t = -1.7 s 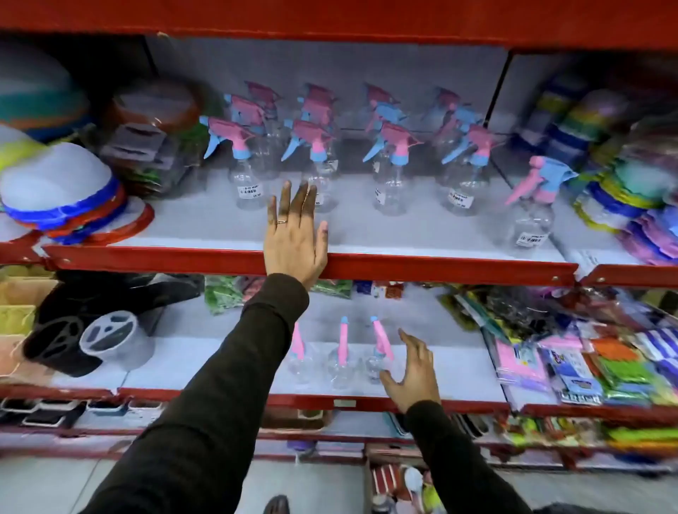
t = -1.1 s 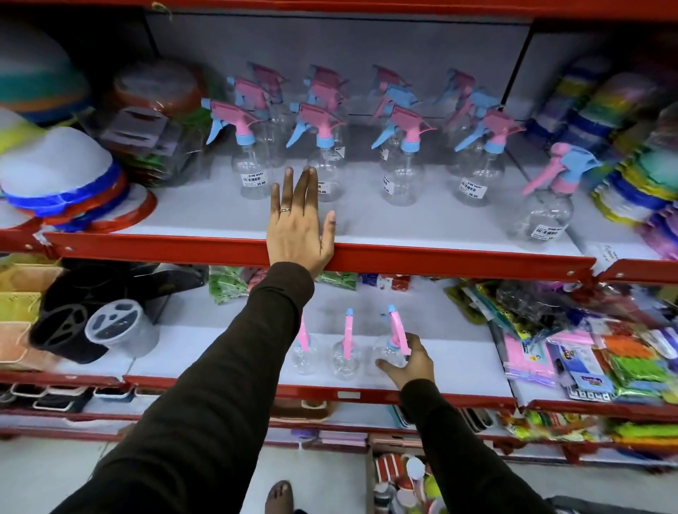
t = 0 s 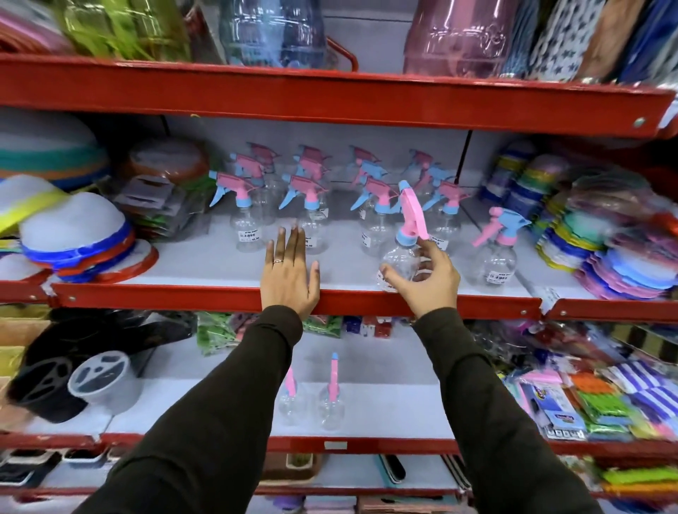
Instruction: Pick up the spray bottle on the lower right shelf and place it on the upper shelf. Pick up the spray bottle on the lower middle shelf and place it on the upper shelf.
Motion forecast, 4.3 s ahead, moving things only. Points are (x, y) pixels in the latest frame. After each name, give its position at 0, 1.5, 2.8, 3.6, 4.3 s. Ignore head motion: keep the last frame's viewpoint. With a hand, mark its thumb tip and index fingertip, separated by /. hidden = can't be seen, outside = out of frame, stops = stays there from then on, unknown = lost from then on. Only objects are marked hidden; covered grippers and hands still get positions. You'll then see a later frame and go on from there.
clear spray bottle with pink head: (403, 246) (387, 241) (381, 245) stops
clear spray bottle with pink head: (332, 396) (332, 396) (330, 392) (312, 347) (298, 238)
left hand: (314, 264)/(297, 232) (314, 264)/(297, 232) (234, 265)/(220, 238) stops
right hand: (383, 267)/(410, 240) (373, 261)/(398, 238) (315, 417)/(332, 398) (292, 373)/(318, 349) (283, 259)/(313, 242)

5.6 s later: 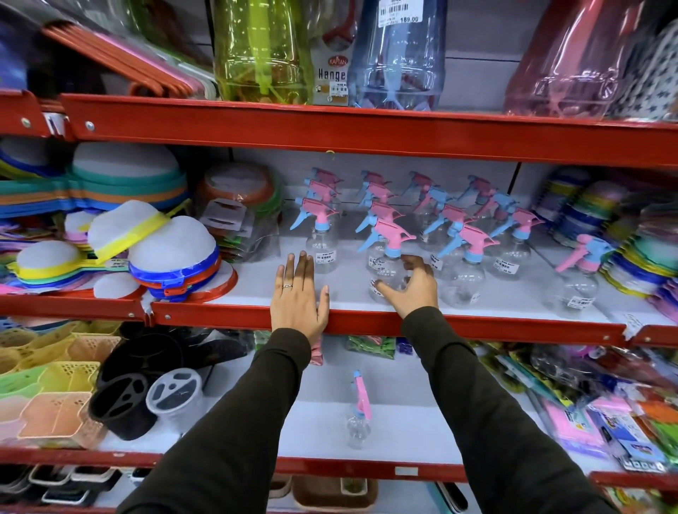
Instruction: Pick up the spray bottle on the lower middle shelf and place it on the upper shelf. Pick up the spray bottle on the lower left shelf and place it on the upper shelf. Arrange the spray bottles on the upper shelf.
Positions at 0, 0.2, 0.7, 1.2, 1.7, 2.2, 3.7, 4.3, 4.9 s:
clear spray bottle with pink head: (359, 415) (359, 415) (359, 415) (360, 410) (335, 382) (327, 287) (318, 258) stops
left hand: (323, 287)/(306, 259) (325, 288)/(309, 258) (277, 285)/(261, 260) (276, 285)/(260, 258) (275, 285)/(258, 258) (275, 284)/(259, 258) (276, 285)/(260, 261) (286, 269)/(288, 276) (298, 263)/(309, 275)
right hand: (375, 284)/(401, 261) (380, 284)/(413, 261) (361, 406)/(373, 376) (345, 431)/(359, 411) (319, 410)/(337, 373) (313, 316)/(335, 284) (305, 280)/(331, 259) (320, 272)/(341, 257) (324, 283)/(339, 269)

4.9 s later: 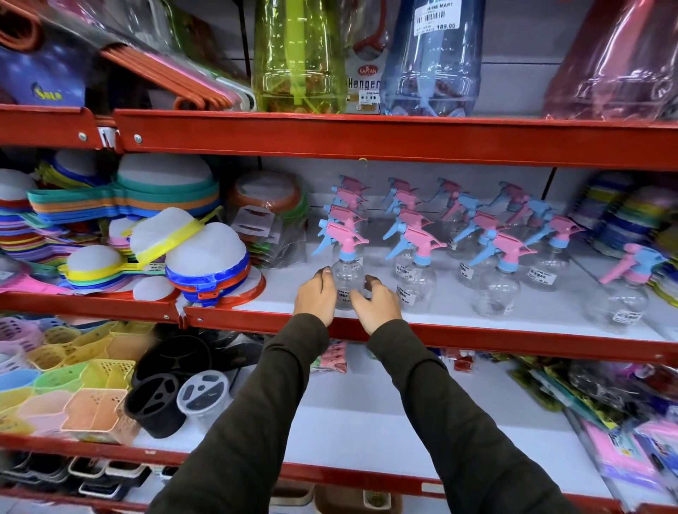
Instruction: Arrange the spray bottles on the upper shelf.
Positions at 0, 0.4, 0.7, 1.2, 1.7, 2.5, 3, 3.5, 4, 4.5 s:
clear spray bottle with blue head and pink trigger: (625, 290) (625, 290) (625, 290) (625, 290) (625, 290) (625, 290) (625, 290) (625, 290) (625, 288) (580, 284)
left hand: (326, 269)/(336, 281) (322, 275)/(320, 271) (368, 286)/(373, 280) (405, 279)/(412, 298) (405, 280)/(411, 302) (493, 290)/(474, 283) (497, 291)/(489, 294) (554, 309)/(550, 296) (642, 307)/(595, 289) (596, 296)/(554, 287)
right hand: (351, 290)/(365, 276) (360, 293)/(373, 278) (417, 300)/(427, 279) (436, 300)/(439, 278) (436, 300)/(441, 278) (516, 305)/(520, 283) (518, 309)/(518, 282) (594, 321)/(591, 295) (645, 313)/(641, 295) (605, 306)/(599, 286)

